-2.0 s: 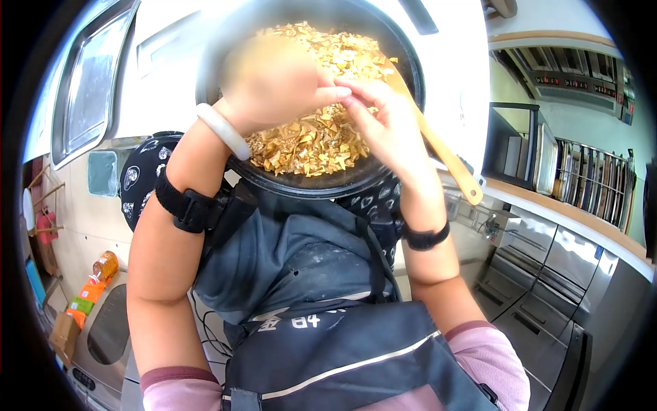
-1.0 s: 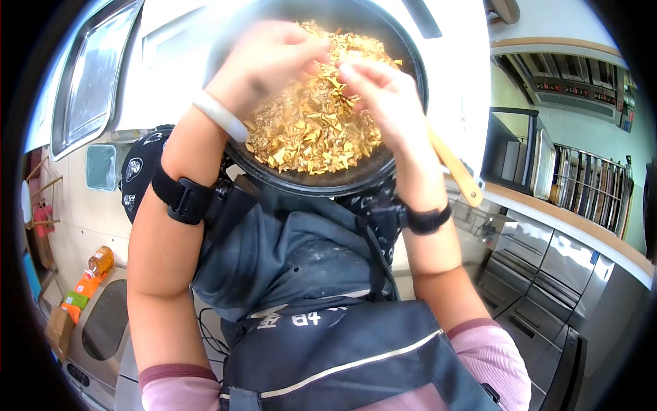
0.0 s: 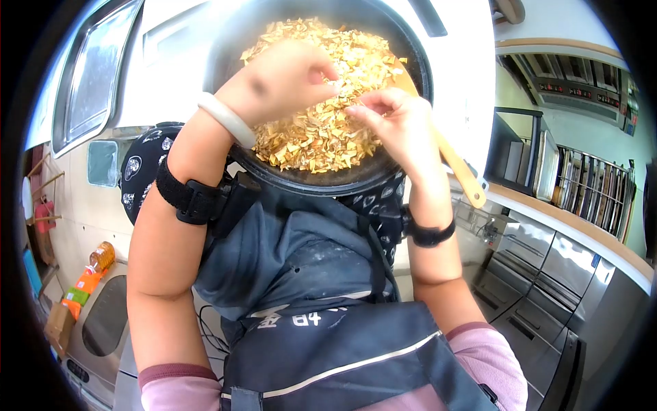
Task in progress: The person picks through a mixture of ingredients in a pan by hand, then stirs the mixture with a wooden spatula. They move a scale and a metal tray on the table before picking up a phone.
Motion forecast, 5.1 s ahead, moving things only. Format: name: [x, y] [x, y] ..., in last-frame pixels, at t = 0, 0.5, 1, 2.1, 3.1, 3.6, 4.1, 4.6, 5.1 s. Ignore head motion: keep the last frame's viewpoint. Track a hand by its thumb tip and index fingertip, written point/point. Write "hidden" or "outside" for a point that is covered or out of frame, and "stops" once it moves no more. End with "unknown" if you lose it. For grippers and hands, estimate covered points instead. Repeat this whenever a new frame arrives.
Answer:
left hand: [332, 86]/[328, 75] [338, 86]/[328, 85] [343, 84]/[339, 89] [356, 92]/[342, 101] [367, 101]/[360, 114] [283, 80]/[286, 62] [278, 93]/[281, 86] [305, 125]/[296, 104] [306, 126]/[306, 106]
right hand: [351, 108]/[361, 104] [348, 101]/[351, 90] [354, 91]/[358, 83] [356, 102]/[357, 90] [370, 109]/[369, 101] [375, 63]/[382, 48] [321, 123]/[315, 104] [342, 99]/[342, 77] [346, 115]/[358, 91]

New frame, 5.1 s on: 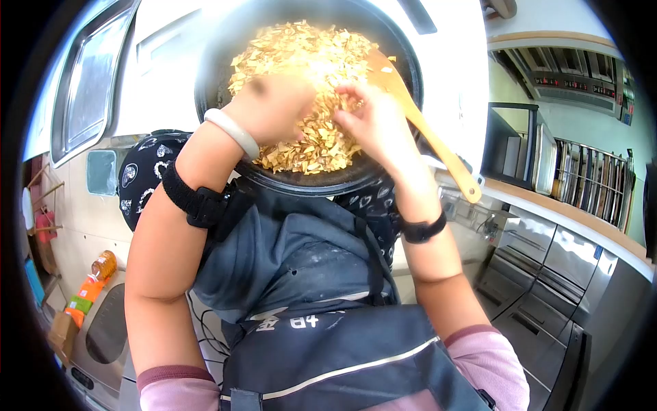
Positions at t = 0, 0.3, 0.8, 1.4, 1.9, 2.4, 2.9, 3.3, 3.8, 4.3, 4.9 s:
left hand: [297, 128]/[295, 108] [284, 112]/[285, 103] [287, 90]/[283, 88] [334, 90]/[329, 98] [354, 72]/[352, 75] [345, 88]/[334, 95] [364, 73]/[358, 74] [341, 58]/[335, 51] [303, 149]/[338, 60] [282, 67]/[300, 42] [278, 58]/[289, 40]
right hand: [335, 116]/[346, 91] [311, 135]/[321, 118] [295, 145]/[309, 135] [349, 94]/[347, 91] [377, 64]/[367, 68] [351, 97]/[355, 84] [371, 71]/[366, 67] [400, 70]/[393, 65] [357, 152]/[378, 100] [327, 120]/[341, 94] [328, 99]/[333, 68]

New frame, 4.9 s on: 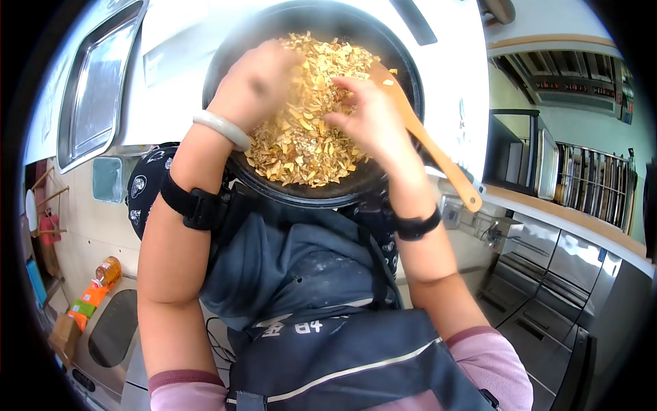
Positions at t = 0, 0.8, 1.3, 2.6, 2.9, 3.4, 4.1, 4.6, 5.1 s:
left hand: [283, 73]/[294, 55] [288, 77]/[314, 66] [322, 91]/[315, 94] [312, 85]/[308, 79] [311, 85]/[300, 83] [341, 122]/[329, 118] [326, 136]/[325, 133] [262, 55]/[260, 50] [274, 84]/[270, 69]
right hand: [332, 113]/[337, 82] [331, 108]/[332, 104] [337, 98]/[333, 93] [348, 120]/[345, 109] [346, 128]/[346, 115] [345, 118]/[347, 107] [352, 111]/[347, 101] [315, 65]/[308, 46] [344, 123]/[337, 112]

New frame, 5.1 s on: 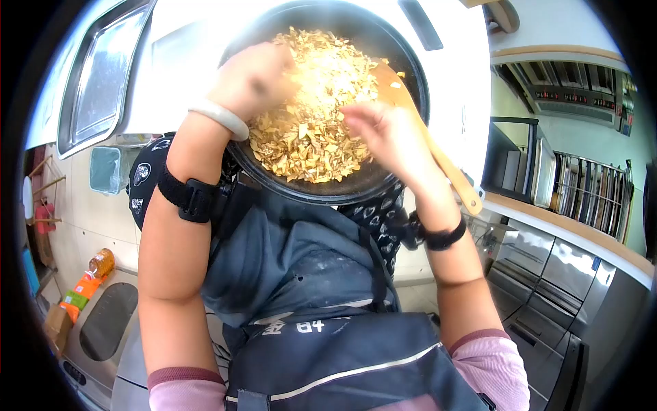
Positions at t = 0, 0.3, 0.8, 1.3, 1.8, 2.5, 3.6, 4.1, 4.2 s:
left hand: [285, 79]/[282, 64] [285, 90]/[283, 77] [348, 88]/[344, 99] [357, 95]/[350, 103] [333, 73]/[328, 70] [278, 93]/[285, 48] [295, 60]/[291, 37] [285, 59]/[260, 66] [285, 63]/[263, 67]
right hand: [353, 122]/[347, 110] [333, 93]/[328, 82] [354, 92]/[350, 78] [365, 90]/[358, 85] [347, 100]/[359, 92] [353, 146]/[376, 110] [367, 102]/[364, 90] [351, 104]/[359, 98] [351, 111]/[356, 102]

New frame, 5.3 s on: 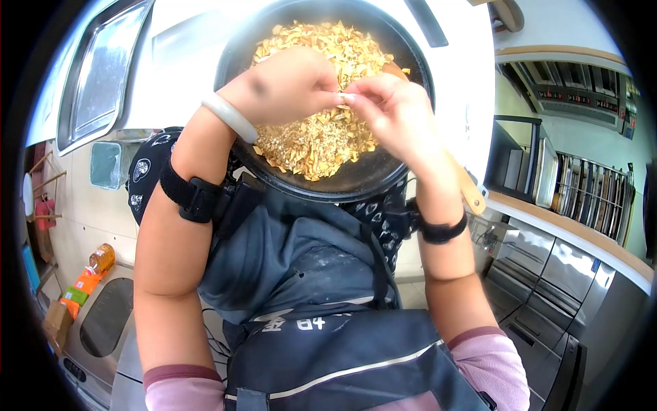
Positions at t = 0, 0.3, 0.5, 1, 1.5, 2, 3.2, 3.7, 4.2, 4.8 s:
small pale dried slice: [344, 97] [330, 90] [325, 89] [333, 85] [336, 92] hidden hidden hidden hidden hidden
left hand: [340, 99]/[323, 96] [320, 94]/[308, 90] [319, 95]/[311, 102] [339, 86]/[328, 96] [331, 99]/[325, 99] [309, 126]/[309, 126] [364, 90]/[356, 97] [363, 117]/[362, 126] [372, 106]/[366, 137] [374, 100]/[374, 127]
right hand: [350, 95]/[353, 90] [340, 89]/[342, 87] [336, 86]/[338, 82] [344, 93]/[340, 78] [347, 90]/[347, 84] [388, 38]/[387, 36] [360, 99]/[364, 82] [370, 122]/[372, 110] [378, 115]/[382, 102] [373, 115]/[380, 99]

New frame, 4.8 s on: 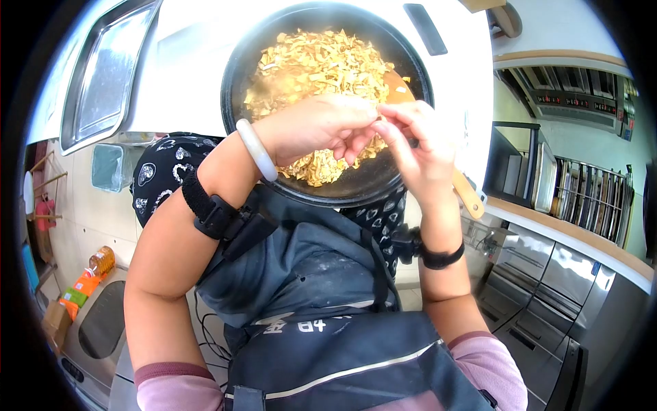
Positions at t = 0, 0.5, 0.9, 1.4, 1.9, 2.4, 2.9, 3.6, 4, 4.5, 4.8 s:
left hand: [377, 109]/[376, 134] [381, 106]/[376, 131] [373, 92]/[364, 115] [286, 58]/[278, 54] [319, 100]/[314, 94] [324, 87]/[316, 83] [315, 91]/[314, 86] [313, 59]/[333, 44] [291, 42]/[316, 11] [286, 56]/[284, 44] [304, 103]/[300, 95]
right hand: [376, 122]/[382, 108] [385, 105]/[383, 102] [395, 79]/[379, 85] [294, 122]/[295, 116] [338, 95]/[337, 94] [337, 98]/[336, 84] [328, 97]/[333, 89] [333, 55]/[339, 59] [372, 37]/[372, 54] [286, 135]/[290, 132] [320, 124]/[322, 121]

